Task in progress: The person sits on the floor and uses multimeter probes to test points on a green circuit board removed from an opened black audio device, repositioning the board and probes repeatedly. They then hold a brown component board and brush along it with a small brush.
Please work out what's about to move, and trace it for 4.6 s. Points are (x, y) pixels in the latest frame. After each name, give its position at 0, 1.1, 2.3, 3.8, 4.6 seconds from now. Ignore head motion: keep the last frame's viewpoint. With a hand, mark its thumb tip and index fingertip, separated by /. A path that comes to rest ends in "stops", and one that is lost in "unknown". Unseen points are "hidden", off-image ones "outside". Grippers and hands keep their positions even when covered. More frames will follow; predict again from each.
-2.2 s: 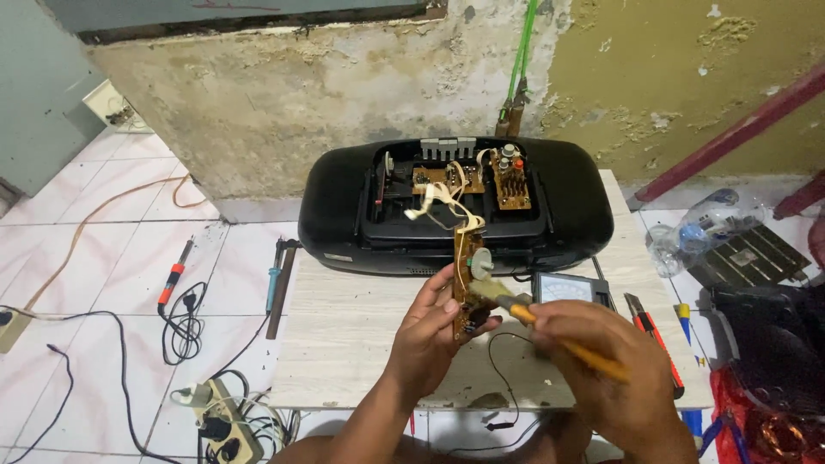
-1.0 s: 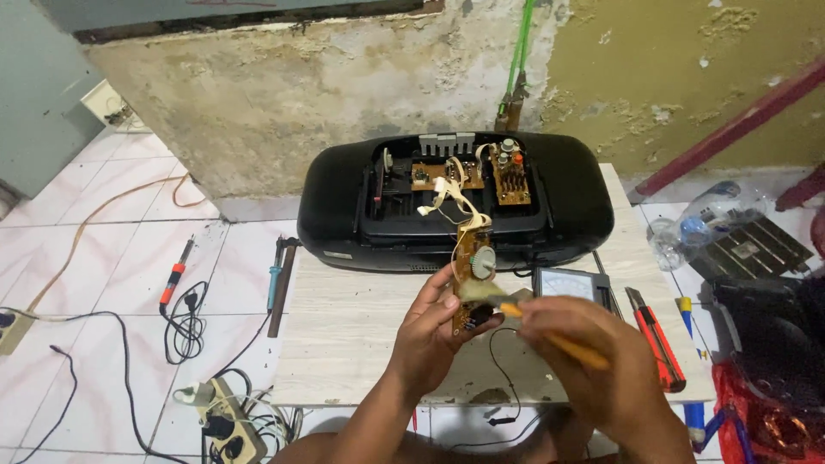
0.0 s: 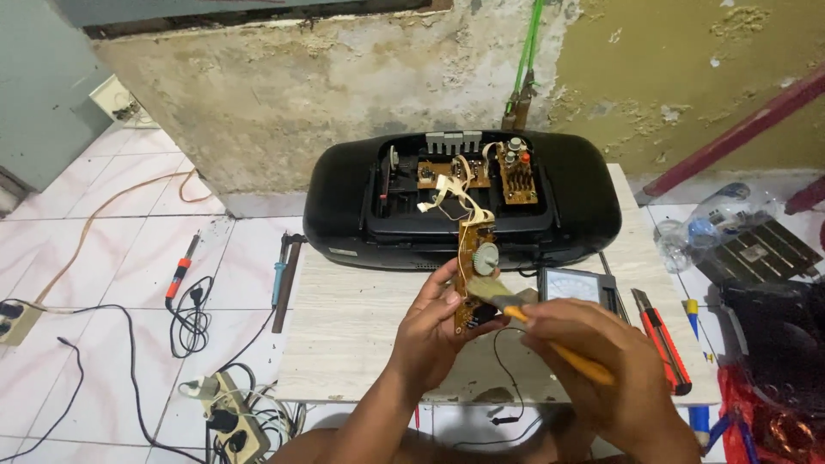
orange-handled paintbrush: (536, 324) (524, 339) (526, 329) (530, 338) (519, 341)
right hand: (527, 349)/(530, 331) (537, 381)/(513, 351) (537, 365)/(518, 324) (540, 368)/(528, 359) (537, 405)/(517, 358)

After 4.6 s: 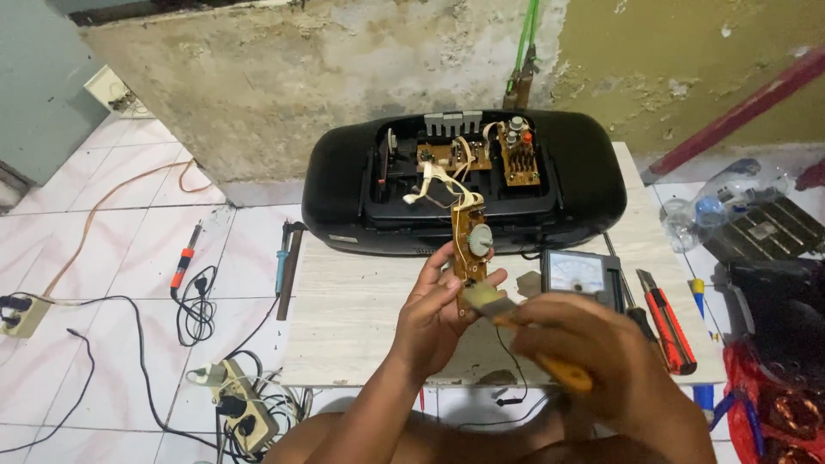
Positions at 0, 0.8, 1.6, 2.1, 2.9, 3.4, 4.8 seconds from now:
brown circuit board with gray gear and white wires: (470, 258) (469, 261) (471, 258) (468, 261) (446, 251) (456, 255) (461, 260)
orange-handled paintbrush: (521, 329) (530, 321) (522, 331) (530, 304) (603, 291) (528, 330) (516, 329)
left hand: (455, 283)/(461, 241) (454, 285)/(459, 243) (454, 283)/(460, 240) (453, 285)/(460, 242) (428, 275)/(434, 231) (441, 286)/(445, 235) (452, 290)/(452, 244)
right hand: (540, 392)/(519, 345) (537, 361)/(528, 342) (529, 373)/(518, 347) (532, 336)/(531, 319) (603, 301)/(616, 290) (520, 351)/(536, 318) (506, 346)/(516, 326)

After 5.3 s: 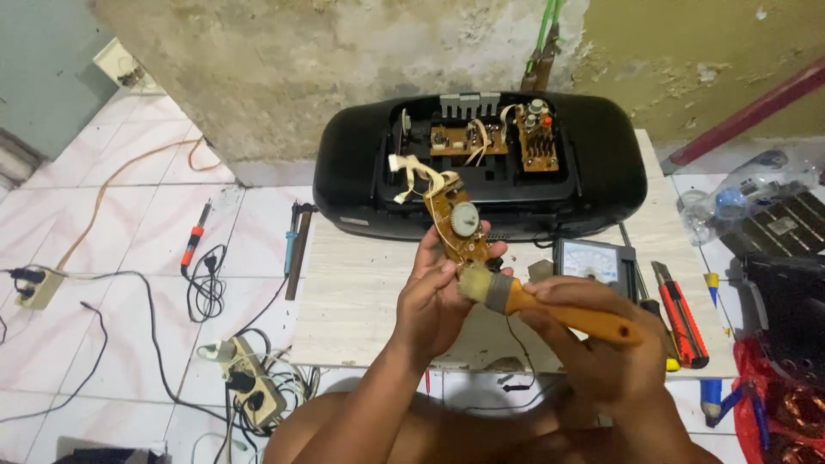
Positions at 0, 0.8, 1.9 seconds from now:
orange-handled paintbrush: (541, 307) (524, 326) (526, 321)
right hand: (527, 321)/(547, 299) (510, 333)/(491, 293) (502, 328)/(489, 284)

